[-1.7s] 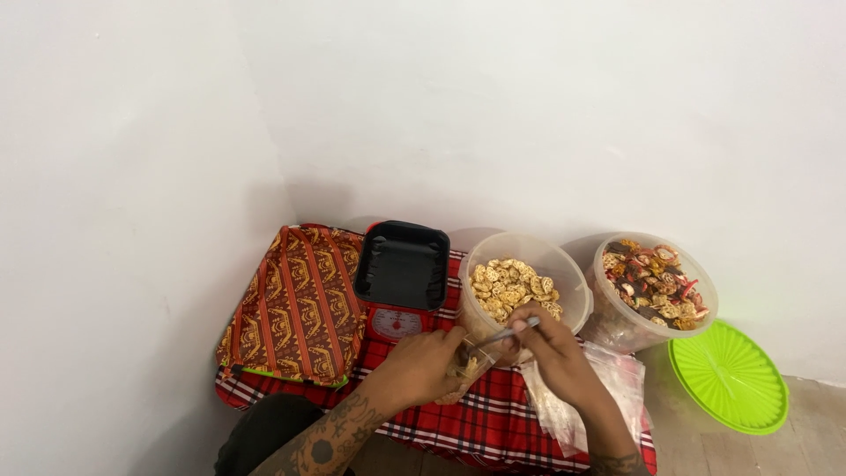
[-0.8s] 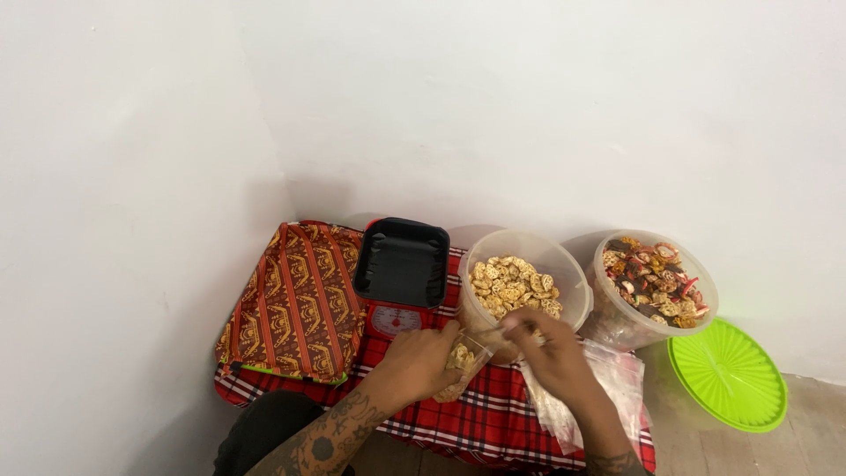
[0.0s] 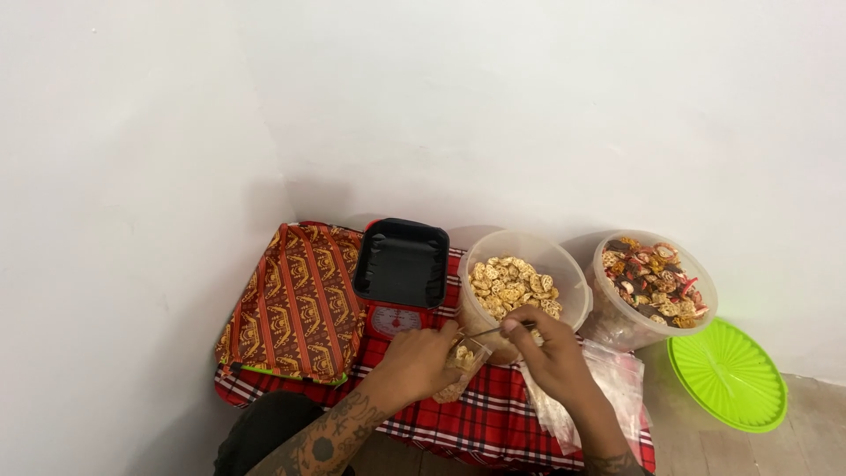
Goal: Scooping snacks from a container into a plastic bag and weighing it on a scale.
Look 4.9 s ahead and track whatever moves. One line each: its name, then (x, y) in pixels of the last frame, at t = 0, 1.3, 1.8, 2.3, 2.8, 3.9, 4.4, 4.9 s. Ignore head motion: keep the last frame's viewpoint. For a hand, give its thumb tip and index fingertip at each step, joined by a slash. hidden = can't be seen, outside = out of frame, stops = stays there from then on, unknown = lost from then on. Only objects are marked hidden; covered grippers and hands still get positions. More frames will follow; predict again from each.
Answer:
metal spoon: (486, 332) (483, 334) (484, 333) (498, 329) (487, 335) (511, 323) (548, 317) (557, 320)
left hand: (454, 375)/(447, 338) (451, 371)/(445, 339) (449, 372)/(447, 338) (450, 372)/(446, 335) (451, 372)/(447, 337) (457, 379)/(452, 340) (433, 370)/(451, 339) (452, 354)/(462, 332)
right hand: (509, 326)/(501, 331) (497, 331)/(490, 333) (501, 328)/(497, 328) (520, 322)/(515, 322) (506, 327)/(494, 337) (548, 314)/(539, 315) (563, 317)/(560, 318) (588, 296)/(607, 289)

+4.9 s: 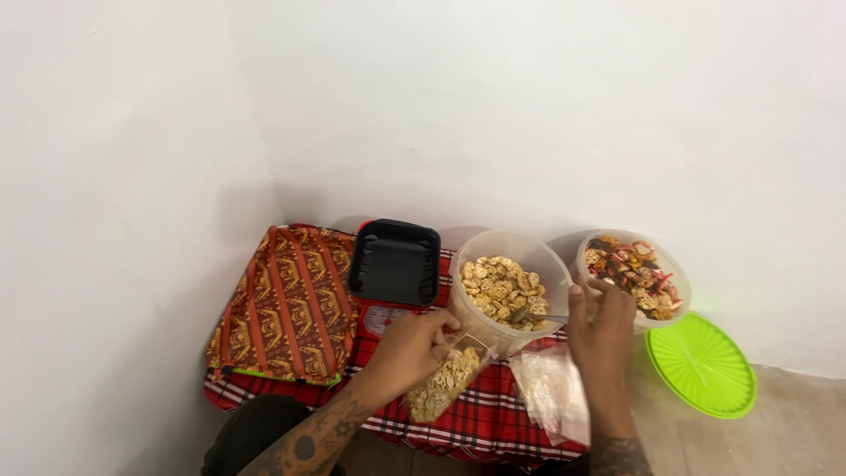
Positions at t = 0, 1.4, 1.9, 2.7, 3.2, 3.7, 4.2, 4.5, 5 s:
clear plastic bag of snacks: (446, 379) (407, 243) (391, 252) (397, 257) stops
metal spoon: (545, 317) (561, 326) stops
left hand: (446, 351)/(456, 329) (406, 235)/(391, 230) (375, 250)/(366, 238) (434, 419)/(417, 381) (449, 450)/(426, 406) (412, 448)/(394, 399) (427, 442)/(412, 399) (443, 415)/(425, 389) (440, 415)/(426, 389)
right hand: (575, 291)/(592, 285) (389, 237)/(400, 244) (447, 253)/(450, 243) (490, 401)/(491, 396) (487, 401)/(487, 388) (487, 391)/(487, 379) (481, 390)/(478, 382) (475, 397)/(475, 386) (504, 411)/(504, 398)

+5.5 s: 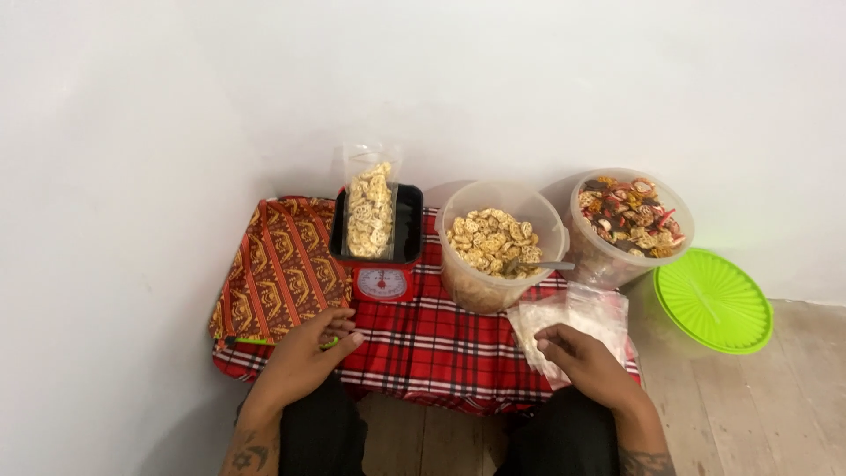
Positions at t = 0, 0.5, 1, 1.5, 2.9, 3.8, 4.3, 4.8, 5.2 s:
clear plastic bag of snacks: (370, 208) (370, 208) (370, 208) (380, 196) (385, 239) (383, 252) (405, 249) (422, 254) (423, 254)
metal spoon: (538, 266) (538, 266) (538, 266) (538, 266) (538, 266) (544, 262) (533, 211) (526, 215) (521, 233)
left hand: (357, 339)/(353, 318) (343, 341)/(343, 320) (374, 328)/(363, 302) (373, 195)/(344, 174) (410, 238)/(379, 206) (421, 259)/(389, 221) (437, 253)/(407, 216) (453, 258)/(423, 225) (452, 262)/(423, 223)
right hand: (545, 349)/(537, 345) (550, 357)/(540, 349) (558, 351)/(553, 354) (390, 243)/(403, 203) (416, 232)/(405, 217) (559, 274)/(563, 251) (546, 219)/(548, 210) (540, 212)/(537, 202) (531, 224)/(530, 227)

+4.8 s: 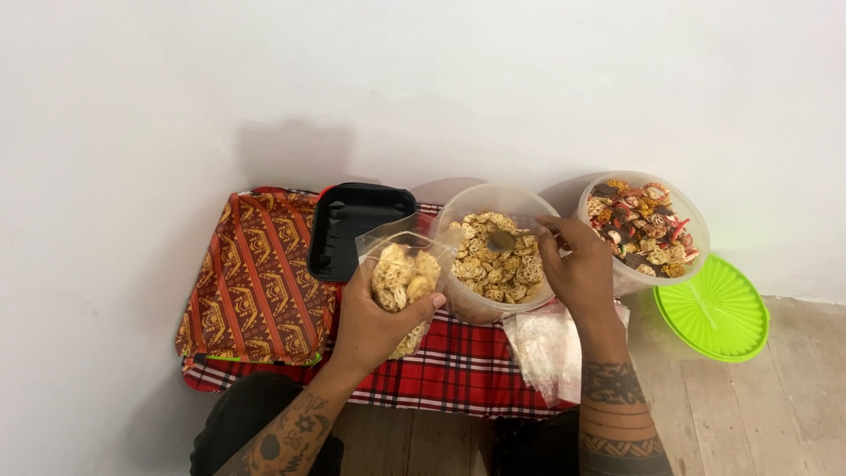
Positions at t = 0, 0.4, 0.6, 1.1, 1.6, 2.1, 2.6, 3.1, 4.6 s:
clear plastic bag of snacks: (406, 283) (407, 284) (405, 291) (417, 318) (409, 343) (422, 358) (430, 354) (446, 325) (425, 352)
metal spoon: (525, 234) (517, 249) (512, 249) (512, 243) (492, 249) (513, 246) (467, 278) (456, 304) (460, 306)
left hand: (444, 303)/(408, 255) (442, 306)/(407, 253) (444, 306)/(407, 253) (452, 337)/(419, 283) (435, 347)/(420, 314) (448, 366)/(440, 327) (458, 352)/(446, 311) (455, 355)/(442, 310) (428, 339)/(422, 296)
right hand: (541, 234)/(538, 221) (530, 243)/(528, 244) (538, 237)/(535, 238) (548, 233)/(543, 225) (522, 243)/(515, 234) (554, 224)/(544, 226) (509, 255)/(497, 253) (473, 304)/(469, 300) (482, 301)/(477, 303)

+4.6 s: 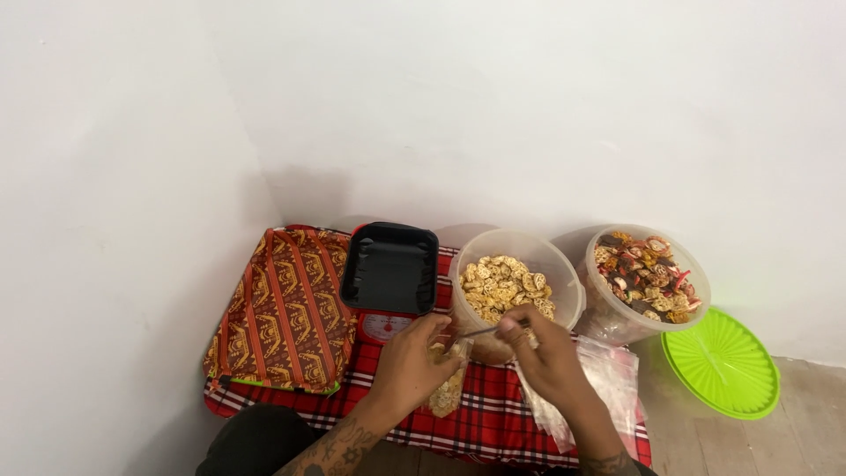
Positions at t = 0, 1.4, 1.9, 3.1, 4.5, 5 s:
metal spoon: (484, 331) (541, 276) (514, 301) (514, 296) (507, 298) (507, 302)
right hand: (504, 326)/(499, 330) (592, 278)/(576, 273) (532, 295)/(525, 293) (539, 283)/(535, 289) (530, 284)/(527, 287) (519, 285)/(518, 295)

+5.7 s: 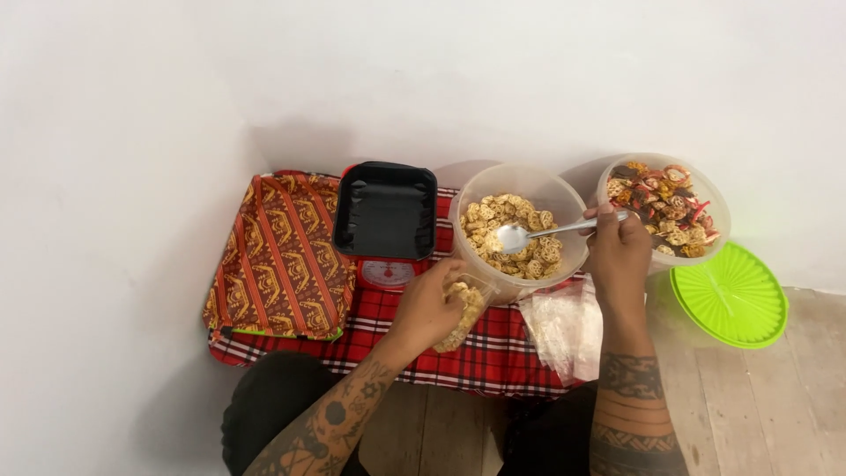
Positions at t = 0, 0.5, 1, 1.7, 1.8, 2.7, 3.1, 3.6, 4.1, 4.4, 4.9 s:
metal spoon: (555, 230) (486, 259) (486, 273) (488, 274) (496, 272) (498, 265) (499, 264) (498, 264) (487, 274) (496, 265) (488, 274)
left hand: (458, 303)/(465, 266) (461, 284)/(467, 256) (456, 295)/(464, 260) (451, 305)/(461, 262) (452, 308)/(464, 266) (449, 310)/(461, 266) (450, 314)/(462, 267) (454, 312)/(461, 267) (451, 315)/(460, 266) (453, 315)/(460, 267) (459, 319)/(459, 266)
right hand: (612, 208)/(589, 217) (515, 256)/(507, 254) (507, 269)/(502, 267) (517, 273)/(502, 281) (525, 264)/(510, 272) (536, 249)/(520, 255) (535, 248)/(519, 256) (529, 246)/(518, 255) (507, 261)/(493, 268) (530, 250)/(516, 260) (509, 263)/(496, 271)

